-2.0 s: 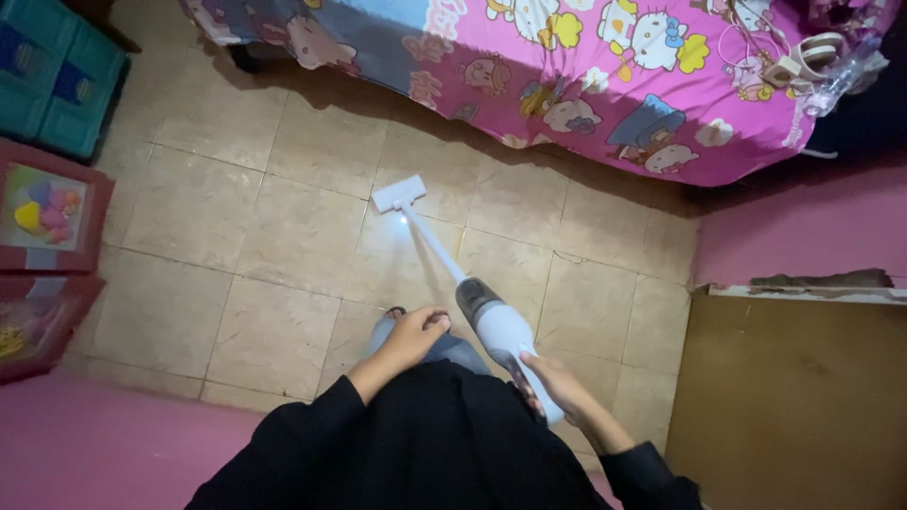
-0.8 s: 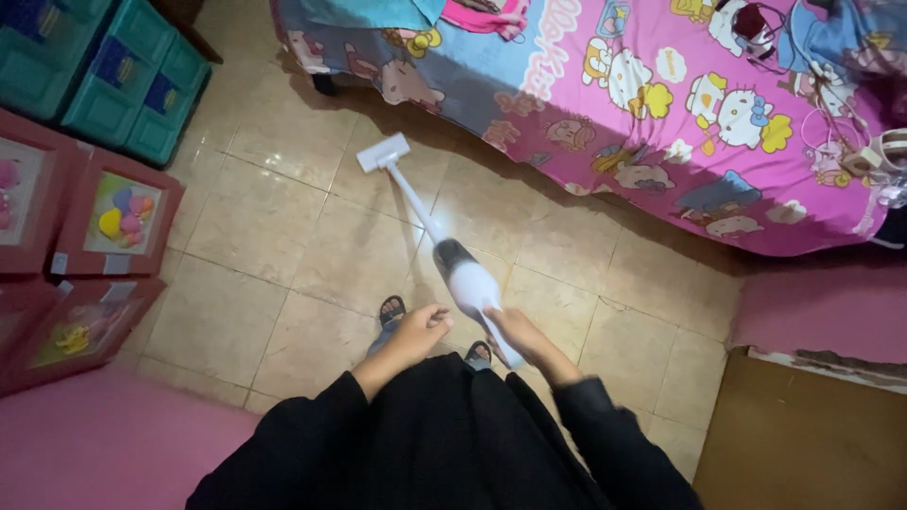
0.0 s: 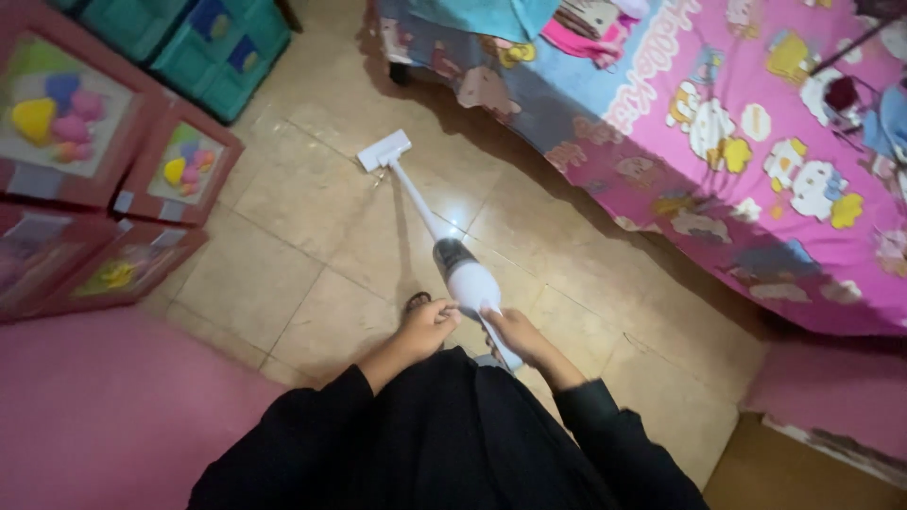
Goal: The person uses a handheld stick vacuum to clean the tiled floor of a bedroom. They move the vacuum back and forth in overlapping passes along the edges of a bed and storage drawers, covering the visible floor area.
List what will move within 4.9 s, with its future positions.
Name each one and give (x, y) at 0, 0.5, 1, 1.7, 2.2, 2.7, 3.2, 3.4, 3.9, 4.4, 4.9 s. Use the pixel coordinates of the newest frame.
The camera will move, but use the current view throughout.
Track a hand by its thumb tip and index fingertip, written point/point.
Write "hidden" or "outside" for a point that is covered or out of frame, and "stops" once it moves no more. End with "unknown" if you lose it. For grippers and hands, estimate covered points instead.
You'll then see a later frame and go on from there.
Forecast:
white handheld stick vacuum: (451, 254) (418, 217) (489, 256) (384, 160) (304, 106) (397, 159) (359, 125) (330, 93) (334, 96) (371, 124) (336, 69)
left hand: (459, 316)/(456, 306) (435, 314)/(430, 302) (468, 285)/(460, 277) (421, 238)/(416, 232) (323, 189)/(328, 183) (336, 167)/(345, 168) (318, 161)/(326, 159) (309, 164)/(316, 159) (329, 167)/(333, 167) (340, 172)/(347, 167) (321, 147)/(327, 143)
right hand: (481, 309)/(482, 330) (445, 261)/(451, 284) (540, 304)/(543, 324) (424, 195)/(437, 218) (342, 140)/(357, 166) (454, 201)/(458, 230) (401, 171)/(408, 197) (366, 137)/(375, 162) (369, 140)/(376, 169) (407, 172)/(407, 206) (359, 112)/(361, 139)

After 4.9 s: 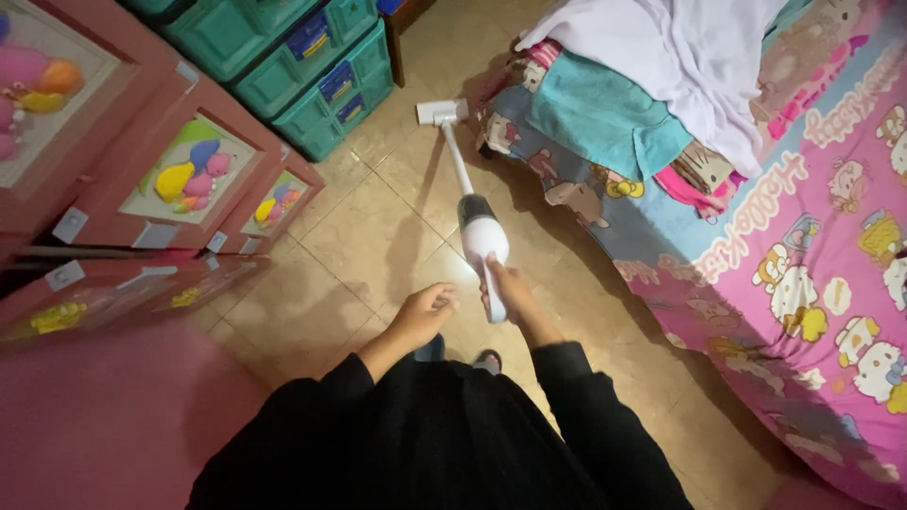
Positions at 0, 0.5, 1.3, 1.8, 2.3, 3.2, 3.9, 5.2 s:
white handheld stick vacuum: (475, 211) (495, 287) (480, 357) (436, 331) (507, 441) (378, 433) outside outside
left hand: (456, 303)/(455, 287) (500, 368)/(496, 359) (509, 405)/(503, 391) (493, 412)/(484, 395) (516, 454)/(508, 431) (413, 505)/(411, 480) outside/(386, 488) outside/(335, 500)
right hand: (487, 257)/(481, 279) (513, 334)/(511, 364) (526, 399)/(533, 423) (458, 373)/(479, 380) (568, 486)/outside (422, 472)/(436, 486) outside outside

